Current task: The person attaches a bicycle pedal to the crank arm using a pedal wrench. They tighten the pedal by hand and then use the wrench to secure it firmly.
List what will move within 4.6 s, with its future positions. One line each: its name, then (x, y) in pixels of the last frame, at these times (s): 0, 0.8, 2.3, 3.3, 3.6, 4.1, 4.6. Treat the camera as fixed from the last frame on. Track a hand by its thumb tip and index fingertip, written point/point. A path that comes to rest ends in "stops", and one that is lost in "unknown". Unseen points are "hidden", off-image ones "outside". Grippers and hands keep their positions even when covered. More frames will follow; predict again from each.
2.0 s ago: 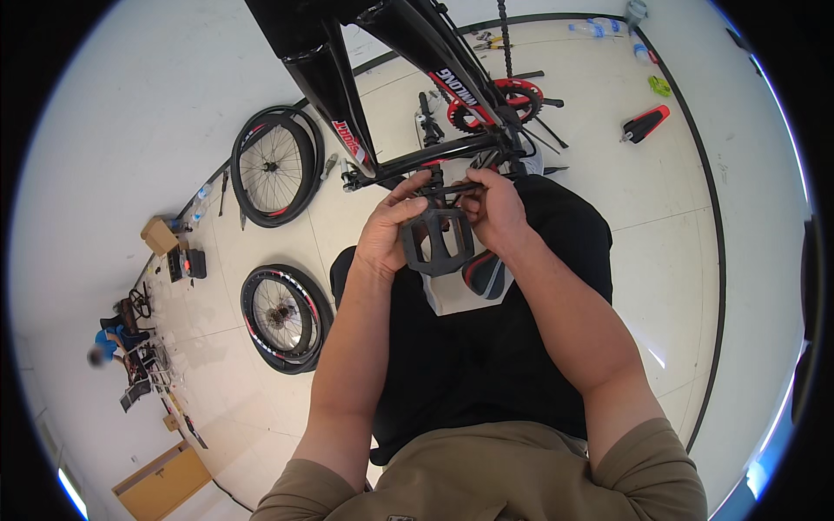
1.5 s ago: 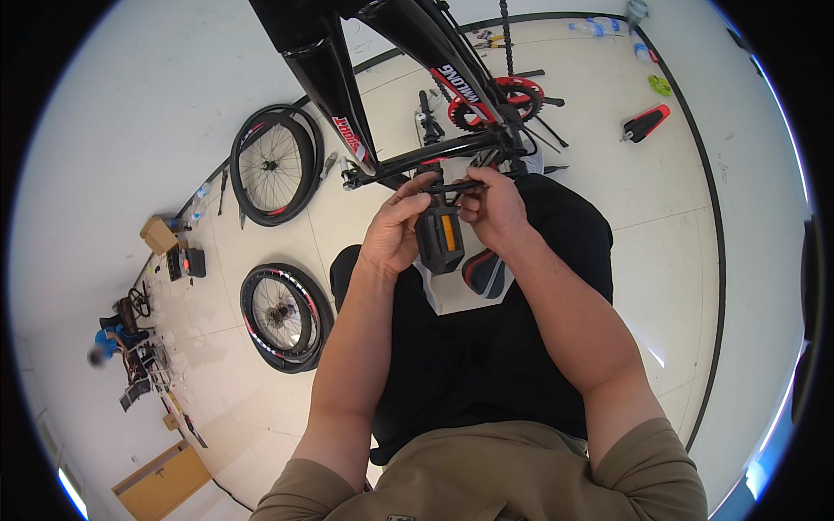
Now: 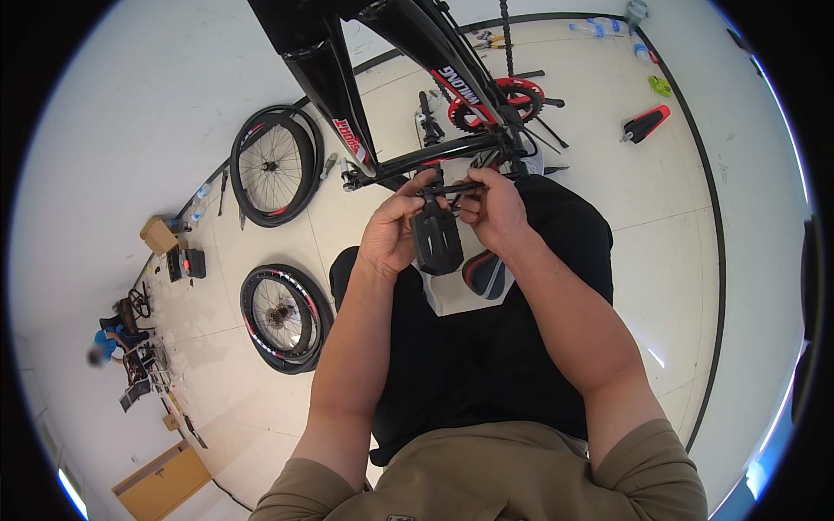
black bicycle pedal with orange reflectors: (437, 240) (436, 239) (453, 223) (458, 229) stops
left hand: (419, 200)/(434, 174) (419, 197)/(431, 174) (432, 190)/(445, 168) stops
right hand: (473, 170)/(465, 182) (474, 169)/(466, 179) (486, 158)/(483, 167) stops

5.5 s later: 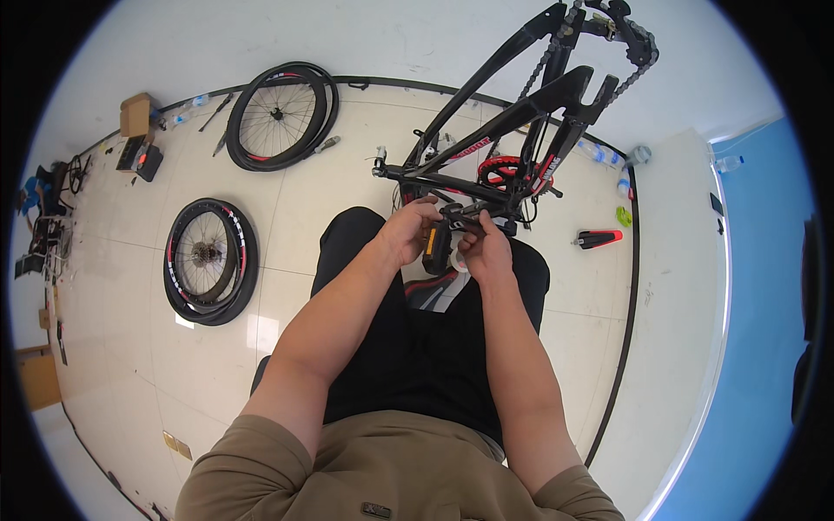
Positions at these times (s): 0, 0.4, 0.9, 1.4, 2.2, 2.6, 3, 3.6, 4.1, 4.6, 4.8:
left hand: (438, 214)/(441, 200) (443, 209)/(451, 201) (445, 213)/(447, 202) (445, 211)/(453, 200) (441, 217)/(449, 215) (419, 217)/(426, 221) (407, 223)/(402, 232) (389, 231)/(387, 220) (407, 240)/(407, 220) (436, 281)/(456, 264) (417, 251)/(415, 221)

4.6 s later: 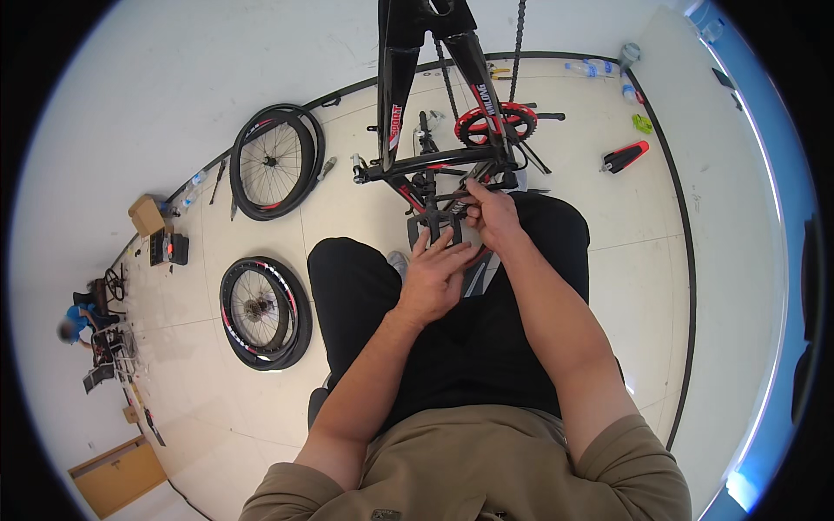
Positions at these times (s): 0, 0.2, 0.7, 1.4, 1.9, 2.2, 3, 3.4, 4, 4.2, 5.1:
left hand: (456, 264)/(468, 241) (423, 242)/(408, 214) (420, 241)/(405, 214) (420, 240)/(398, 219) (451, 248)/(425, 210) (485, 265)/(461, 221) (448, 239)/(446, 230) (460, 252)/(424, 221) (445, 230)/(440, 235) (444, 230)/(433, 235) (455, 247)/(444, 224)
right hand: (469, 179)/(471, 188) (471, 177)/(473, 187) (470, 177)/(471, 187) (470, 180)/(470, 187) (471, 178)/(472, 185) (472, 182)/(473, 188) (478, 178)/(476, 186) (476, 181)/(475, 187) (478, 177)/(476, 185) (478, 177)/(474, 184) (454, 226)/(448, 225)

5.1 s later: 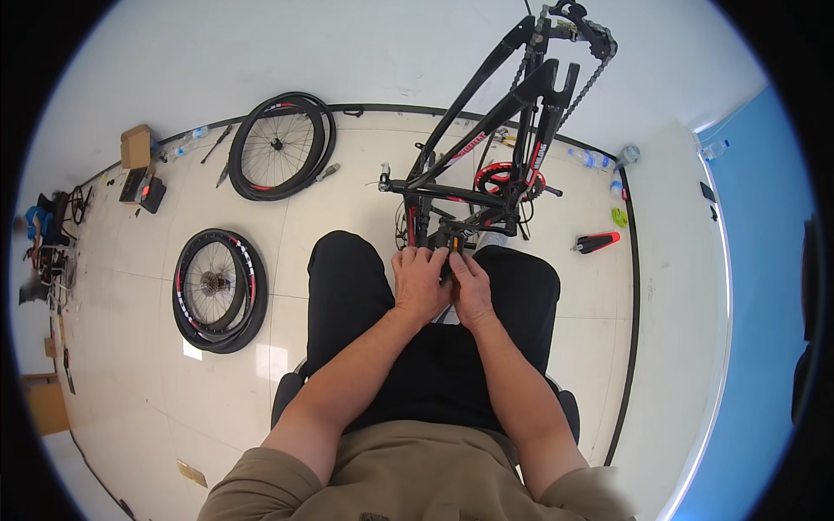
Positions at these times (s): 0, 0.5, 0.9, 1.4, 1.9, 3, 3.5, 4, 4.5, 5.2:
black bicycle pedal with orange reflectors: (446, 247) (444, 250) (441, 246) (444, 247) (465, 248) stops
left hand: (449, 275)/(446, 252) (443, 281)/(441, 248) (411, 233)/(434, 237) (439, 203)/(459, 210) (443, 196)/(470, 206) (439, 188)/(470, 207) stops
right hand: (455, 256)/(447, 254) (455, 256)/(444, 251) (457, 253)/(440, 246) (461, 255)/(440, 253) (455, 257)/(472, 242) (468, 259)/(456, 251) (450, 267)/(480, 240) (476, 261)/(478, 254) (477, 262)/(462, 252) (464, 265)/(477, 255)

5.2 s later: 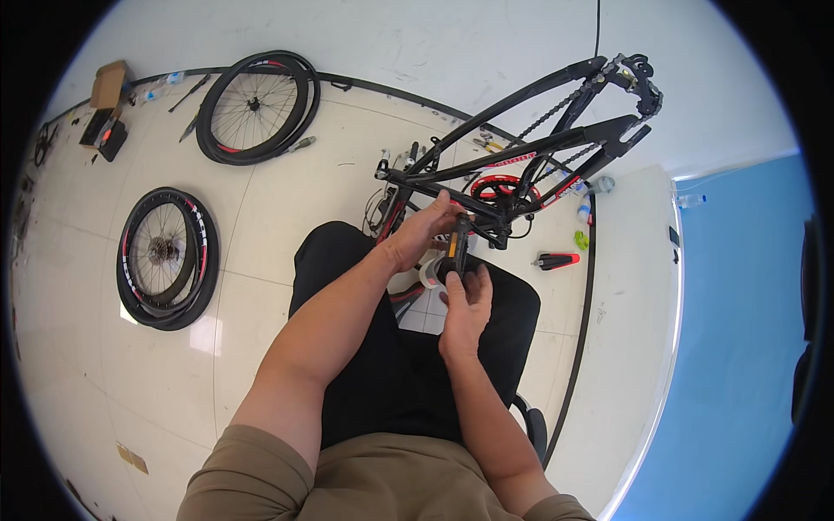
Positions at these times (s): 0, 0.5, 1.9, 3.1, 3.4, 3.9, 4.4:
right hand: (455, 274)/(464, 263) (438, 275)/(462, 250) (455, 265)/(449, 265) (442, 276)/(465, 249) (468, 269)/(445, 260) (441, 272)/(467, 252) (467, 263)/(445, 259)

